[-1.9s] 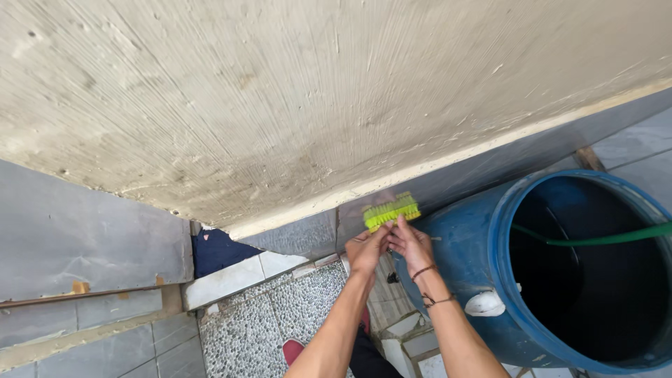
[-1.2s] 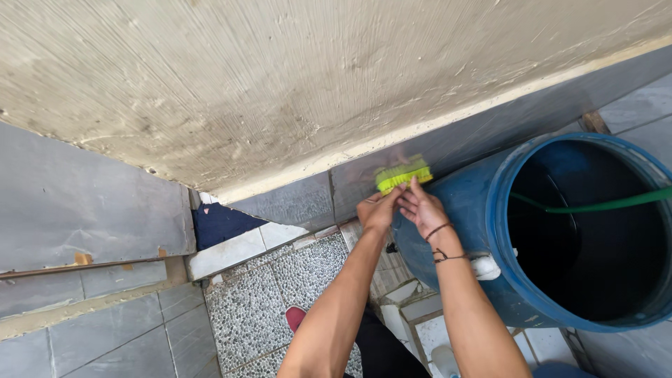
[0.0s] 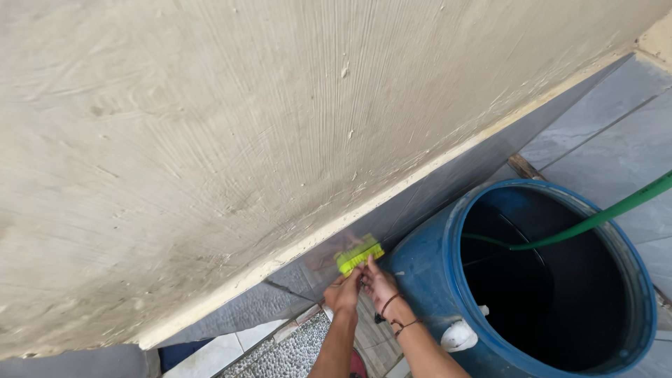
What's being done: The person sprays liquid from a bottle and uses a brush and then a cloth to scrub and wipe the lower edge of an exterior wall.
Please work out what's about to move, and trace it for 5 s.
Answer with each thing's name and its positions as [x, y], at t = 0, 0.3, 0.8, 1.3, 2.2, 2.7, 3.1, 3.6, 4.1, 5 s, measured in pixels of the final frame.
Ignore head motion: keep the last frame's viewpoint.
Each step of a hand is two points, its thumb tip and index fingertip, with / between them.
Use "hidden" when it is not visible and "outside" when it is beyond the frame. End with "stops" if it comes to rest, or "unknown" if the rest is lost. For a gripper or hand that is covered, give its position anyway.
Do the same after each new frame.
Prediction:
yellow-green scrub brush: [360, 257] [368, 247] [399, 215] [341, 271] [378, 253] [311, 291] [257, 318] [270, 355] outside outside
left hand: [360, 265]/[358, 272] [367, 258]/[369, 266] [395, 226]/[396, 238] [340, 278]/[341, 286] [373, 262]/[373, 274] [304, 304]/[307, 305] [262, 323]/[272, 318] [272, 358]/[279, 344] outside outside
right hand: [374, 255]/[363, 264] [380, 248]/[374, 257] [415, 210]/[402, 223] [354, 269]/[346, 279] [387, 249]/[374, 261] [319, 291]/[317, 303] [286, 314]/[285, 316] [318, 325]/[315, 326] outside outside

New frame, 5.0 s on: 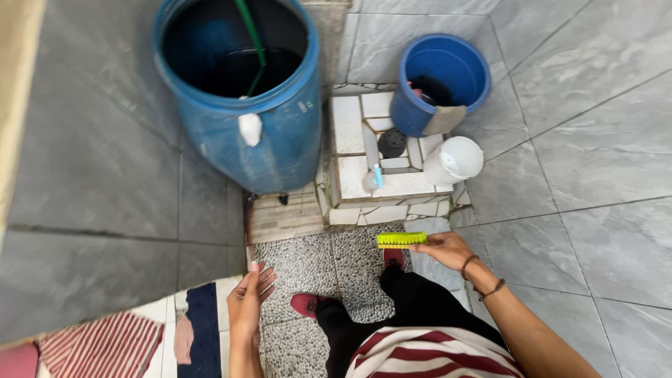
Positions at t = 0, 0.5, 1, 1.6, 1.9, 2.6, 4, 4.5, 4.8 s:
yellow-green scrub brush: [401, 240] [459, 208] [435, 167] [415, 140] [415, 140] [415, 140] hidden hidden hidden
grey-beige cloth: [445, 120] [445, 120] [445, 120] [445, 120] [445, 120] [457, 119] [113, 176] [95, 117] [99, 192]
left hand: [253, 268]/[265, 266] [352, 233]/[340, 231] [407, 187]/[394, 188] [395, 184]/[389, 185] [404, 154]/[396, 158] [381, 162]/[374, 169] outside/[99, 363] outside/[55, 360] outside/[75, 362]
right hand: [413, 250]/[423, 248] [441, 239]/[452, 245] [417, 201]/[427, 198] [394, 193]/[407, 189] [422, 138]/[440, 140] [456, 118]/[455, 128] [95, 175]/[107, 169] [88, 145]/[104, 142] [103, 223]/[109, 204]

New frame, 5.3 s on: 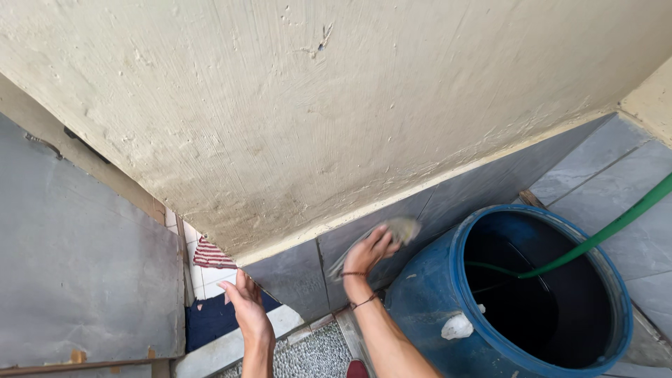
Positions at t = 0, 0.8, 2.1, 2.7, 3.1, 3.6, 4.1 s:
grey-beige cloth: [382, 239] [382, 250] [279, 265] [311, 277] [363, 249] [436, 216] [463, 200]
left hand: [220, 284]/[239, 269] [221, 280]/[243, 274] [241, 279]/[265, 261] [252, 284]/[287, 274] [281, 275]/[326, 279] [366, 218]/[402, 256] [409, 194]/[445, 236]
right hand: [385, 225]/[397, 228] [395, 240]/[398, 236] [354, 241]/[300, 248] [364, 254]/[343, 251] [368, 234]/[395, 225] [424, 211]/[436, 205] [477, 193]/[481, 190]

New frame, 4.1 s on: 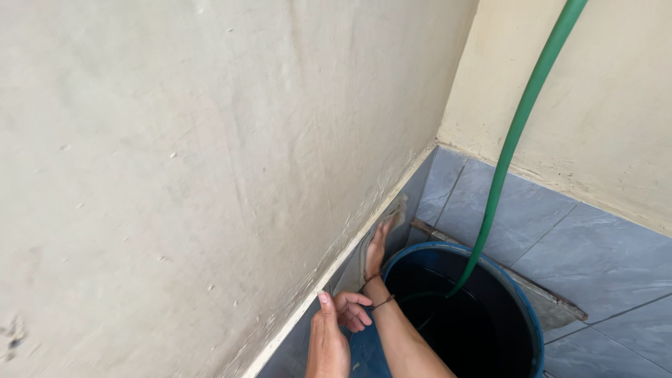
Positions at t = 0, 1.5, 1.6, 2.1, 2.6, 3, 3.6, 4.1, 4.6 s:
grey-beige cloth: [376, 239] [399, 203] [401, 203] [400, 222] [371, 259] [349, 305] [360, 283] [380, 243] [398, 224]
left hand: [313, 291]/[368, 306] [380, 224]/[417, 247] [379, 227]/[415, 250] [356, 267]/[397, 287] [338, 294]/[376, 310] [316, 332]/[354, 347] [322, 324]/[364, 338] [333, 306]/[373, 326] [386, 234]/[401, 253]
right hand: [384, 228]/[386, 221] [411, 186]/[411, 180] [412, 185]/[414, 177] [405, 195]/[396, 191] [383, 239]/[370, 231] [359, 280]/[367, 271] [378, 259]/[374, 253] [393, 221]/[388, 211] [410, 199]/[402, 191]

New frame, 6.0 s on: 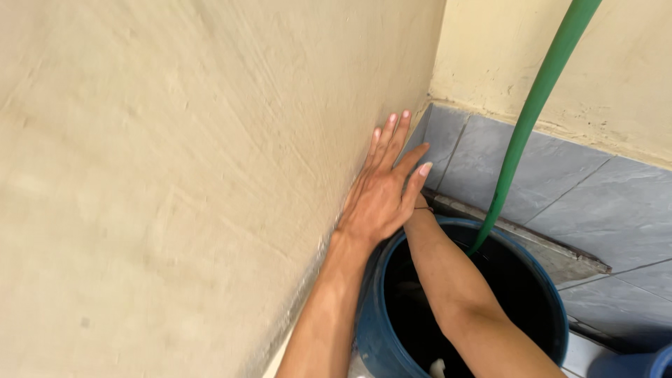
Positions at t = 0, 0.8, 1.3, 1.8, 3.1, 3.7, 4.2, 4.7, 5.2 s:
grey-beige cloth: hidden [392, 229] [368, 300] [337, 340] outside outside outside outside outside
left hand: [426, 168]/[425, 144] [354, 273]/[392, 245] outside outside outside outside outside outside outside
right hand: [402, 153]/[390, 139] [370, 232]/[354, 219] [360, 317]/[359, 301] [339, 339]/[352, 315] outside/[288, 368] outside outside outside outside

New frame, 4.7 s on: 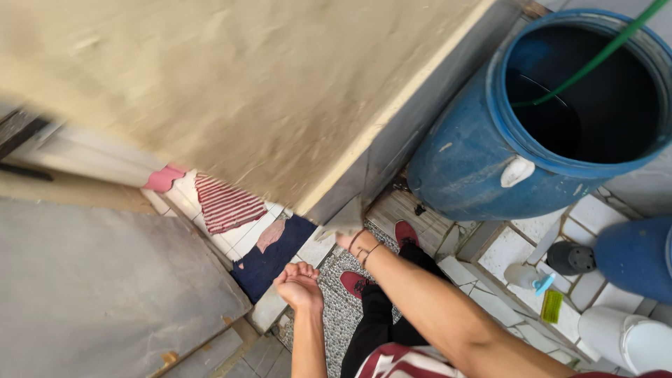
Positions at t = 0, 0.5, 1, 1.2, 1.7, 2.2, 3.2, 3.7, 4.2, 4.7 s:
grey-beige cloth: [341, 222] [333, 234] [339, 199] [344, 259] [454, 268] [572, 327] [590, 350] stops
spray bottle with light blue trigger: [527, 278] [527, 278] [527, 278] [527, 278] [527, 278] [527, 278] [527, 278] [546, 287] [586, 294] [531, 282]
left hand: [282, 272]/[290, 278] [308, 272]/[321, 266] [313, 260]/[330, 253] [331, 257]/[348, 248] [483, 285]/[479, 272] [596, 341]/[592, 316] [516, 289]/[513, 292] [491, 288]/[491, 290] [528, 326]/[536, 269] [499, 319]/[502, 264]
right hand: [328, 221]/[324, 208] [319, 217]/[319, 214] [344, 191]/[359, 174] [362, 244]/[363, 219] [513, 259]/[501, 253] [645, 337]/[642, 328] [516, 277]/[532, 281] [530, 295]/[530, 293] [562, 303]/[559, 289] [485, 264]/[497, 247]

